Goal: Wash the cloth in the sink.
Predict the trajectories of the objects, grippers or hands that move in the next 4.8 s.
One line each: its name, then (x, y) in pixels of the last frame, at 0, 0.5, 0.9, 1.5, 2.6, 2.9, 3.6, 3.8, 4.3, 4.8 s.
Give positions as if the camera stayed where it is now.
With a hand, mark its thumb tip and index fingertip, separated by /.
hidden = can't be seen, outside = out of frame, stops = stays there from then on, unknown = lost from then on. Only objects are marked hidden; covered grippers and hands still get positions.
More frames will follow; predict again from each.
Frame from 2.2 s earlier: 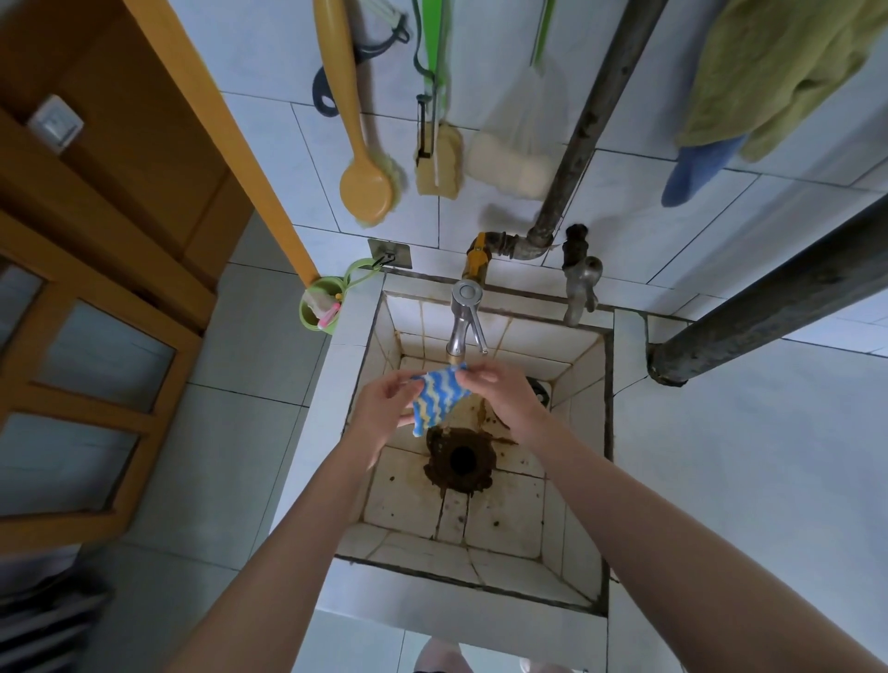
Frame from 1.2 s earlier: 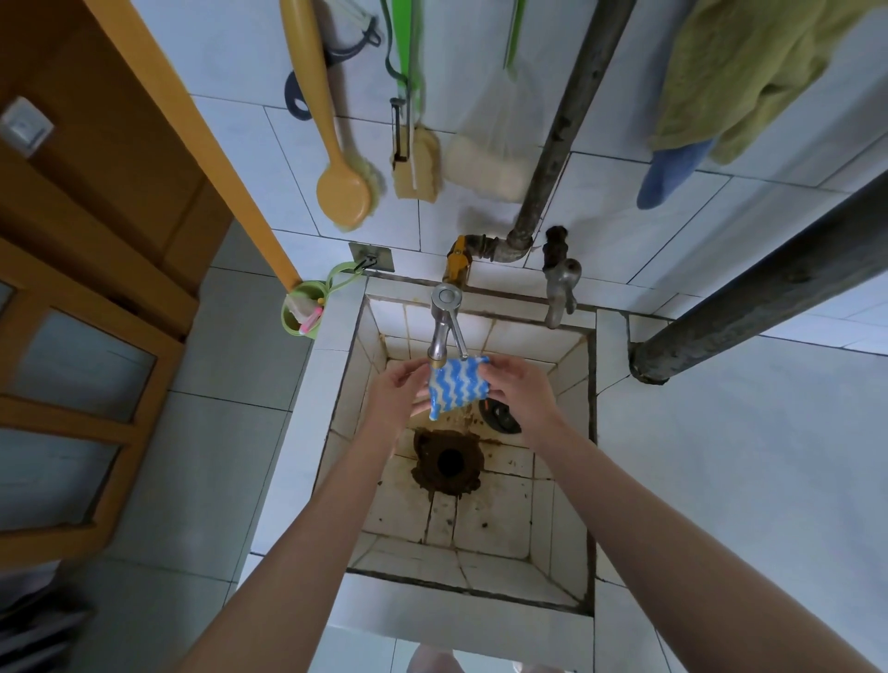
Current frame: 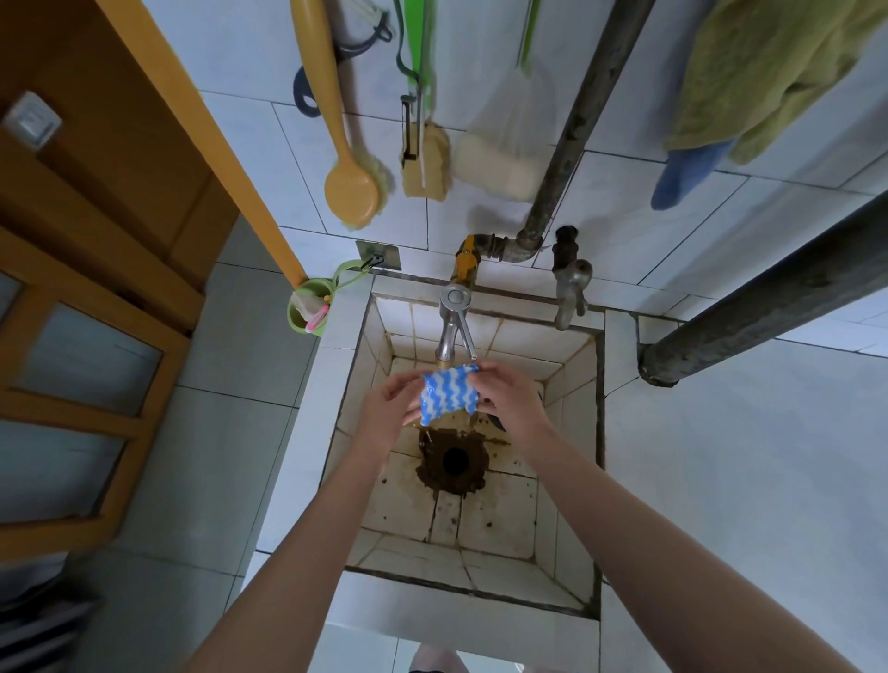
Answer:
blue and white zigzag cloth: (448, 393) (422, 396) (441, 384) (424, 386) (442, 366) (452, 377) (442, 398) (443, 401) (436, 379) (465, 370)
left hand: (420, 383)/(431, 374) (394, 383)/(406, 376) (425, 386)/(423, 374) (403, 370)/(406, 365) (421, 361)/(422, 344) (420, 376)/(422, 362) (432, 379)/(441, 381) (435, 377)/(442, 377) (438, 389)/(429, 362) (444, 380)/(449, 358)
right hand: (470, 377)/(465, 368) (445, 381)/(444, 371) (462, 364)/(460, 360) (440, 388)/(444, 367) (458, 369)/(464, 350) (463, 377)/(465, 357) (462, 386)/(462, 371) (451, 385)/(453, 375) (462, 357)/(463, 351) (489, 361)/(494, 355)

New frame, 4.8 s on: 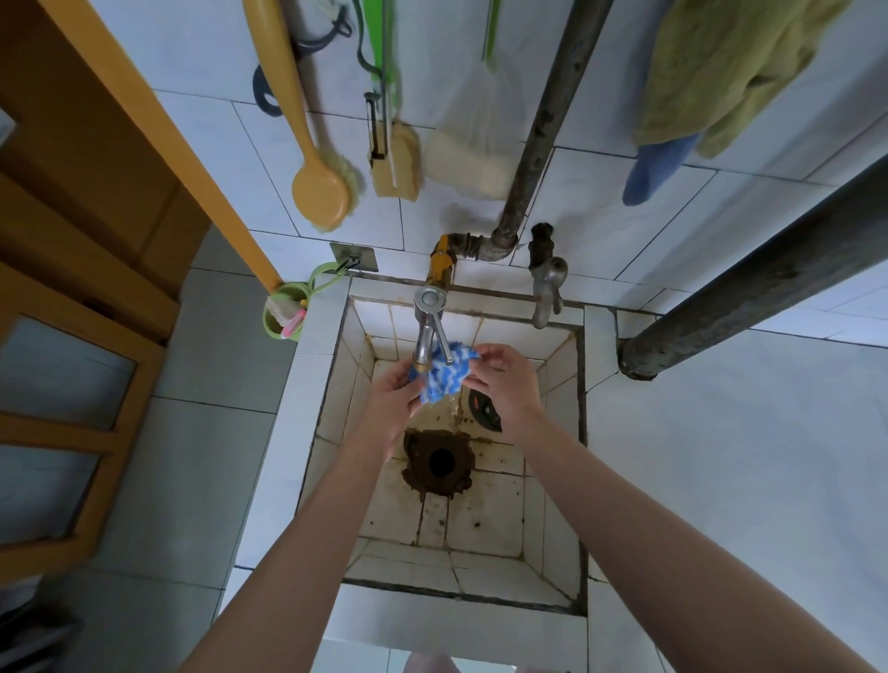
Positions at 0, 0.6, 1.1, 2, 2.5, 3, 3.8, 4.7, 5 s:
blue and white zigzag cloth: (445, 372) (432, 367) (406, 395) (401, 389) (400, 395) (386, 388) (392, 386) (448, 391) (431, 399)
left hand: (424, 382)/(429, 359) (413, 380)/(414, 356) (400, 378)/(401, 379) (387, 376)/(385, 364) (367, 402)/(368, 382) (345, 390)/(359, 369) (349, 391)/(360, 369) (432, 380)/(430, 371) (421, 378)/(421, 369)
right hand: (469, 362)/(473, 356) (461, 360)/(463, 352) (426, 386)/(427, 374) (413, 409)/(417, 397) (421, 390)/(421, 378) (415, 377)/(417, 384) (425, 378)/(423, 376) (477, 399)/(472, 382) (456, 397)/(448, 382)

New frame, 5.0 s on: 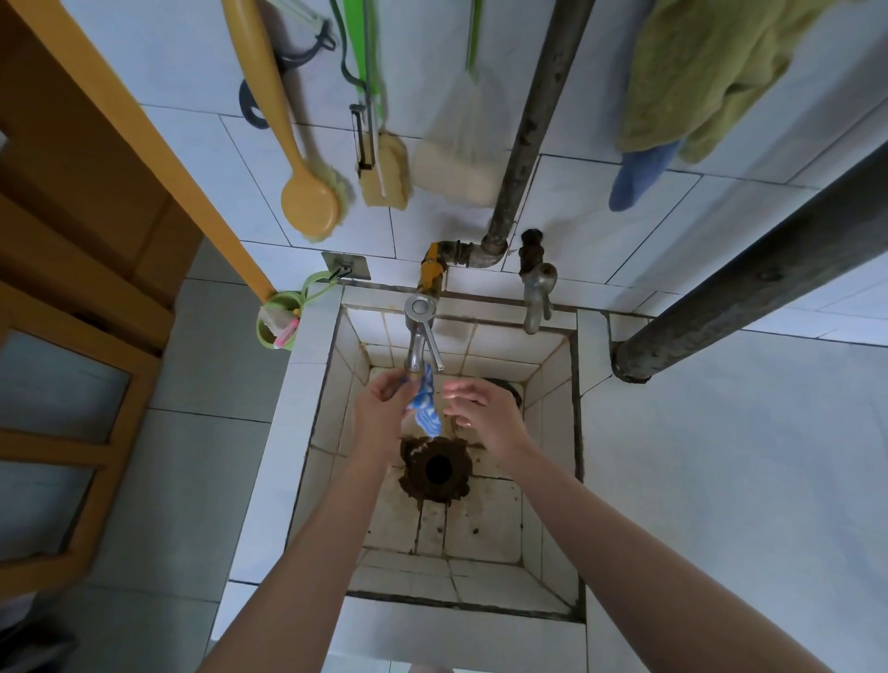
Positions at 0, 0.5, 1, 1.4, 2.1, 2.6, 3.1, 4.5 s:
blue and white zigzag cloth: (425, 407) (419, 401) (410, 406) (425, 398) (393, 402) (382, 384) (403, 391) (420, 399)
left hand: (415, 386)/(414, 377) (415, 386)/(415, 365) (391, 370)/(421, 381) (387, 396)/(389, 377) (374, 384)/(379, 391) (381, 388)/(375, 369) (392, 393)/(399, 376) (401, 404)/(411, 383)
right hand: (449, 405)/(442, 390) (420, 395)/(426, 378) (416, 389)/(417, 382) (432, 382)/(419, 382) (410, 401)/(407, 386) (405, 389)/(405, 373) (423, 384)/(429, 377) (437, 404)/(436, 386)

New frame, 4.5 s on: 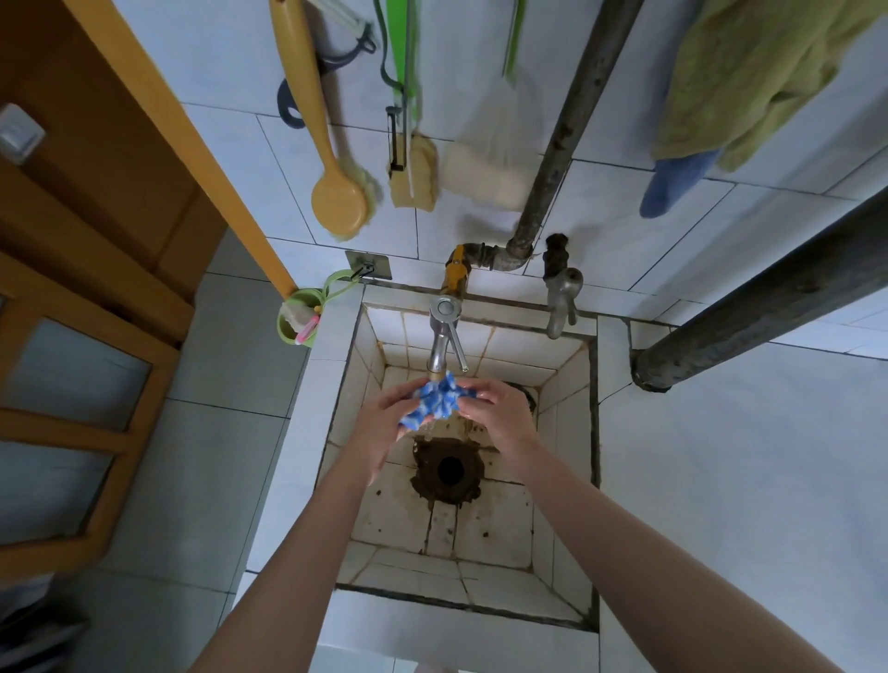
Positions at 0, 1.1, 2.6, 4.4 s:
blue and white zigzag cloth: (438, 400) (430, 398) (443, 435) hidden
chrome faucet lever handle: (455, 339) (454, 341) (408, 299) (408, 299)
left hand: (419, 404)/(430, 383) (428, 389)/(424, 374) (423, 418)/(437, 402) (437, 428)/(431, 439)
right hand: (456, 405)/(454, 388) (487, 379)/(458, 366) (455, 435)/(453, 419) (497, 452)/(489, 453)

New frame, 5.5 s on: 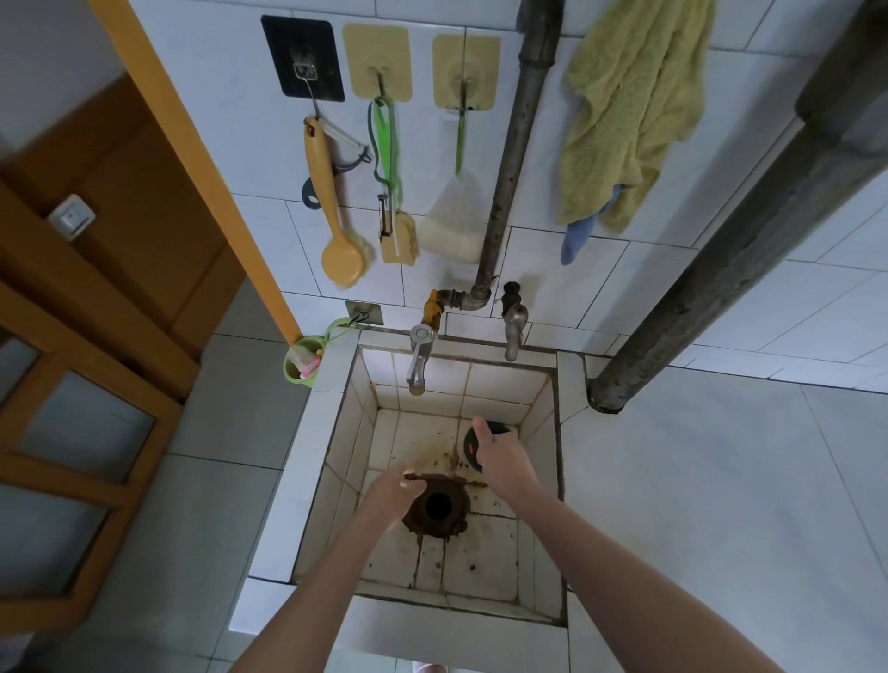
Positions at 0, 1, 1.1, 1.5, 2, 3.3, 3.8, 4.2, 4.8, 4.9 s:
blue and white zigzag cloth: hidden hidden hidden hidden (468, 467) hidden (445, 459) (470, 458) (490, 431) (491, 426)
left hand: (424, 480)/(415, 467) (420, 480)/(413, 463) (418, 481)/(412, 464) (420, 480)/(415, 465) (437, 450)/(441, 458) (421, 439)/(423, 471) (455, 439)/(456, 444) (443, 440)/(445, 426) (456, 422)/(456, 379) (457, 416)/(457, 371)
right hand: (487, 435)/(494, 430) (489, 440)/(489, 400) (489, 443)/(488, 401) (472, 454)/(468, 429) (466, 407)/(444, 451) (472, 482)/(471, 488) (450, 456)/(455, 442) (479, 445)/(482, 423) (469, 438)/(473, 429) (474, 426)/(473, 424)

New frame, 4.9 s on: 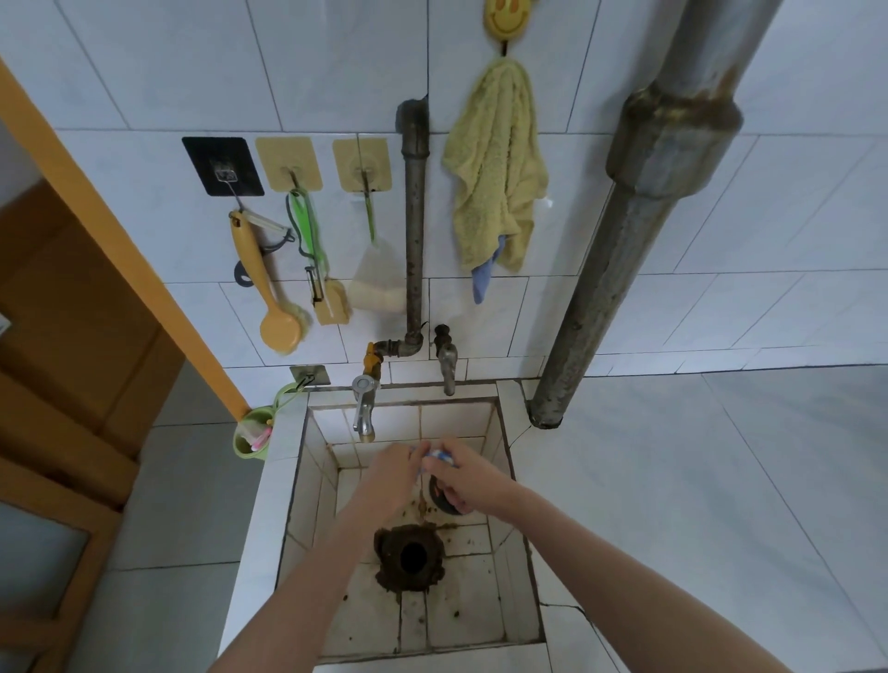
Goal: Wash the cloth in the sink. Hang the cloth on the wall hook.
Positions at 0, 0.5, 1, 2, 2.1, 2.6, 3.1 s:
blue and white zigzag cloth: (438, 457) (435, 478) (518, 426) outside outside outside outside
left hand: (407, 454)/(402, 412) (431, 468)/(439, 466) (518, 433)/(505, 423) outside outside outside outside
right hand: (422, 459)/(421, 457) (440, 479)/(449, 476) (515, 420)/(518, 417) outside outside outside outside

